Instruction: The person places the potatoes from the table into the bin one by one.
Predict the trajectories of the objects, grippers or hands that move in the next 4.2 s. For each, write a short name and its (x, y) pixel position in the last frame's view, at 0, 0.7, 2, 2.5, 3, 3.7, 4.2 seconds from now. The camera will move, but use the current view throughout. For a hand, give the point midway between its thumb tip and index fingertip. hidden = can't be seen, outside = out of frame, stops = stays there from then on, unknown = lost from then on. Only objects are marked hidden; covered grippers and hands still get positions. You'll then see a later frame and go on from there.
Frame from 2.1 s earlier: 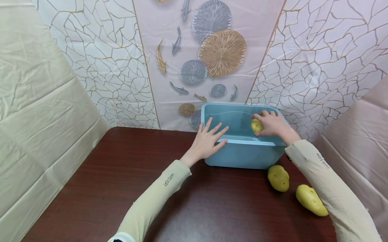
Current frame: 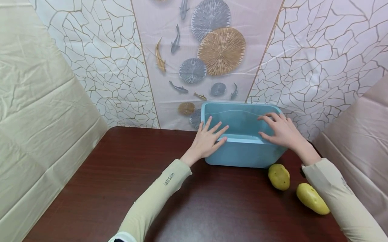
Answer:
right hand: (261, 127) (262, 133) (268, 147) (270, 152) (273, 156) (276, 161) (277, 165)

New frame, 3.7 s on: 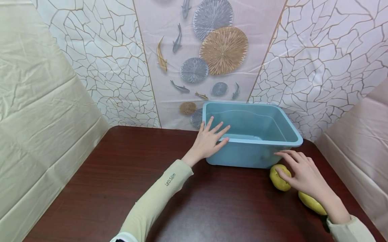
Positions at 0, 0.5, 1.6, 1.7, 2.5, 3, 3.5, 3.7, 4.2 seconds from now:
right hand: (278, 162) (279, 166) (281, 171) (281, 171) (280, 174) (280, 174) (279, 174) stops

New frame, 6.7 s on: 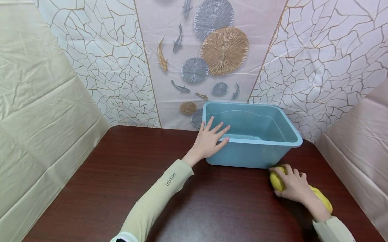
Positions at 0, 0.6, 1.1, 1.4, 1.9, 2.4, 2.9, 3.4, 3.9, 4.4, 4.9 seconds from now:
yellow potato with dark spots: (279, 179) (278, 178) (278, 177) (276, 177) (274, 174) (275, 172) (275, 169) (279, 162) (280, 156) (280, 146) (280, 139)
right hand: (274, 179) (274, 178) (273, 179) (272, 179) (270, 177) (270, 175) (271, 173) (274, 166) (275, 159) (275, 151) (275, 143)

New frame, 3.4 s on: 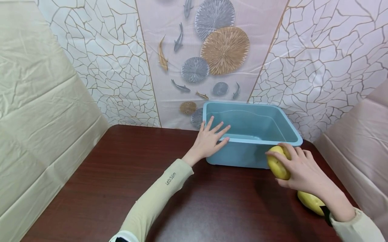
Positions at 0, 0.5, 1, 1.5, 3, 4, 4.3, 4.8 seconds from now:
yellow potato with dark spots: (279, 162) (280, 156) (281, 146) (281, 139) (276, 124) (272, 120) (270, 119) (267, 118)
right hand: (274, 166) (275, 159) (276, 151) (275, 143) (271, 128) (268, 124) (267, 123) (265, 122)

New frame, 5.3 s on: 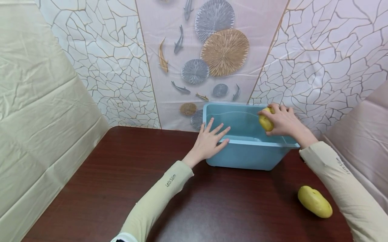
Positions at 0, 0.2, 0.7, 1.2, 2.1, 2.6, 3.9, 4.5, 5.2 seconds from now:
yellow potato with dark spots: (267, 119) (268, 120) (266, 122) (263, 124) (262, 126) (256, 138) stops

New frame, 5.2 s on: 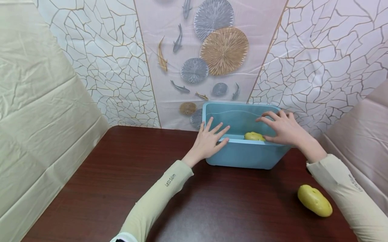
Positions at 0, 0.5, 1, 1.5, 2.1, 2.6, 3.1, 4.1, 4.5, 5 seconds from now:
right hand: (262, 129) (263, 132) (264, 140) (265, 147) (265, 154) (269, 163) (273, 168) (282, 176) (286, 180) (289, 182)

